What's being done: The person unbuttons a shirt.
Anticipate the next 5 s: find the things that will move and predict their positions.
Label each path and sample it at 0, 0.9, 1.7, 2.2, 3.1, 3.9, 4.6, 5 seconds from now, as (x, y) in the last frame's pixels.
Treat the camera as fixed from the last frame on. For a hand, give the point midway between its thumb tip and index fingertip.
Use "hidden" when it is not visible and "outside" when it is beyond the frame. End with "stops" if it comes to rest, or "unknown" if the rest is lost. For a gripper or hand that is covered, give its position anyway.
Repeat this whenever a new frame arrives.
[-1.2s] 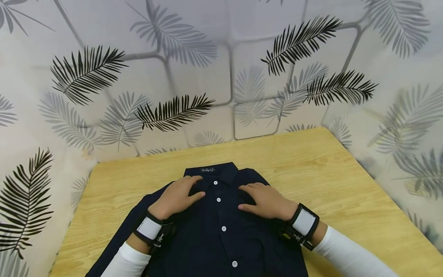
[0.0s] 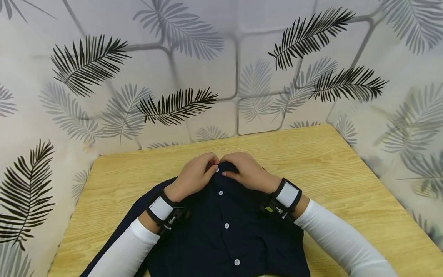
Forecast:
left hand: (220, 165) (223, 181) (218, 181) (216, 176) (218, 173) (218, 163) (219, 177) (220, 182)
right hand: (221, 166) (224, 174) (218, 179) (219, 179) (219, 174) (224, 162) (225, 176) (221, 183)

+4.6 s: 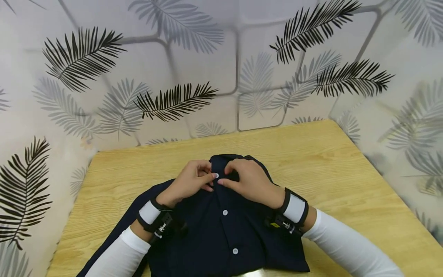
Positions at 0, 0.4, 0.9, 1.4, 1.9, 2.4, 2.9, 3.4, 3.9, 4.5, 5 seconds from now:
navy button-up shirt: (220, 218) (220, 219) (220, 219) (219, 217) (220, 214) (220, 210) (222, 204) (219, 201) (217, 201) stops
left hand: (218, 175) (219, 180) (218, 178) (215, 176) (219, 169) (219, 158) (220, 167) (227, 174) (222, 175) (221, 175) (219, 172)
right hand: (224, 174) (221, 181) (221, 179) (220, 176) (221, 171) (227, 162) (234, 148) (233, 153) (225, 175) stops

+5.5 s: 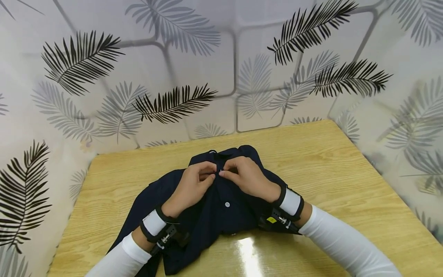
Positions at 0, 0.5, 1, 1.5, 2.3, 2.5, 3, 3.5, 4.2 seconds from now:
navy button-up shirt: (213, 200) (214, 205) (215, 204) (224, 196) (223, 221) (222, 216) (224, 217) stops
left hand: (220, 170) (214, 186) (205, 214) (177, 167) (187, 190) (180, 192) (225, 172) (233, 164) (221, 163)
right hand: (223, 173) (238, 181) (264, 195) (284, 150) (249, 194) (251, 186) (245, 197) (245, 190) (230, 165)

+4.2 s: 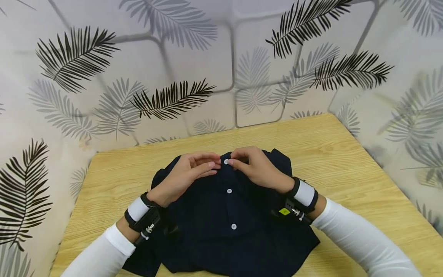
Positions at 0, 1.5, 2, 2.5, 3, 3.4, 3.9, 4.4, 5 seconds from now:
left hand: (219, 159) (221, 159) (220, 156) (208, 153) (223, 172) (220, 168) (221, 173) (217, 172) (217, 166)
right hand: (229, 162) (224, 161) (224, 159) (231, 146) (228, 145) (223, 172) (225, 173) (221, 174) (221, 169)

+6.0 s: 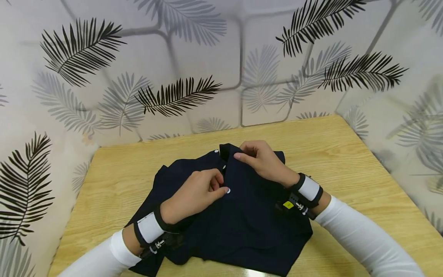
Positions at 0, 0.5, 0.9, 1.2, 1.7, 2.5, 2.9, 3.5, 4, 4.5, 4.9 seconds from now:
left hand: (226, 182) (225, 180) (227, 183) (227, 184) (226, 184) (222, 180) (227, 192) (209, 164) (192, 164) (182, 182) (211, 181)
right hand: (237, 157) (239, 166) (230, 184) (232, 184) (230, 186) (244, 182) (246, 189) (259, 161) (264, 159) (275, 184) (256, 175)

